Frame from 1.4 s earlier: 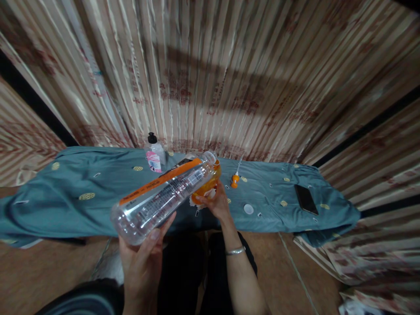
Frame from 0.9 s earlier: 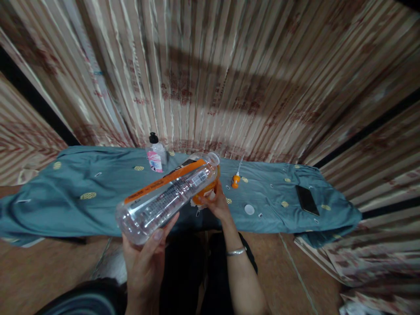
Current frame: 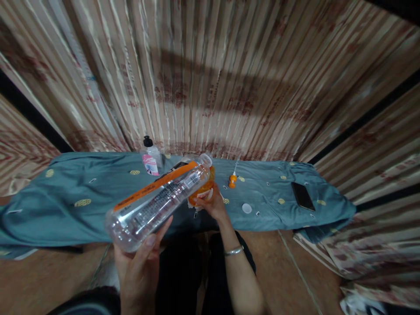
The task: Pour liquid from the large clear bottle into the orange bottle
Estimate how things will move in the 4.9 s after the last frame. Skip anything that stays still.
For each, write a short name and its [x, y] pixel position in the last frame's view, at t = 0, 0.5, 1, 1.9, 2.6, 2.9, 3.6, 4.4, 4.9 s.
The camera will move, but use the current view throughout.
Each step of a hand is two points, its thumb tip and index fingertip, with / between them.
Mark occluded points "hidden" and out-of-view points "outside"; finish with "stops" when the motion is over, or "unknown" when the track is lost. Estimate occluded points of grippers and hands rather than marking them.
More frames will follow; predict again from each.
large clear bottle with orange label: [159, 203] [157, 202] [158, 203] [157, 204] [157, 206] [156, 205] [156, 204] [151, 204] [151, 204]
left hand: [158, 225]/[131, 202] [154, 226]/[129, 204] [153, 226]/[130, 204] [152, 226]/[121, 203] [152, 229]/[121, 203] [149, 228]/[123, 205] [147, 226]/[127, 206] [145, 227]/[122, 208] [144, 226]/[121, 206]

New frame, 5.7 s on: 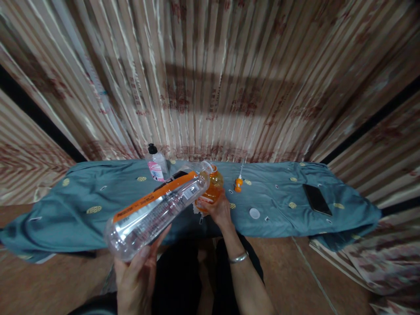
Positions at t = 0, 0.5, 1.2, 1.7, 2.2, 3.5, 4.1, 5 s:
large clear bottle with orange label: [159, 211] [159, 211] [163, 209] stops
left hand: [152, 233]/[130, 210] [157, 232]/[131, 210] [161, 229]/[139, 210] [163, 230]/[136, 208] [165, 229]/[136, 206] [165, 227]/[136, 204] [166, 228]/[139, 205] [169, 228]/[143, 205]

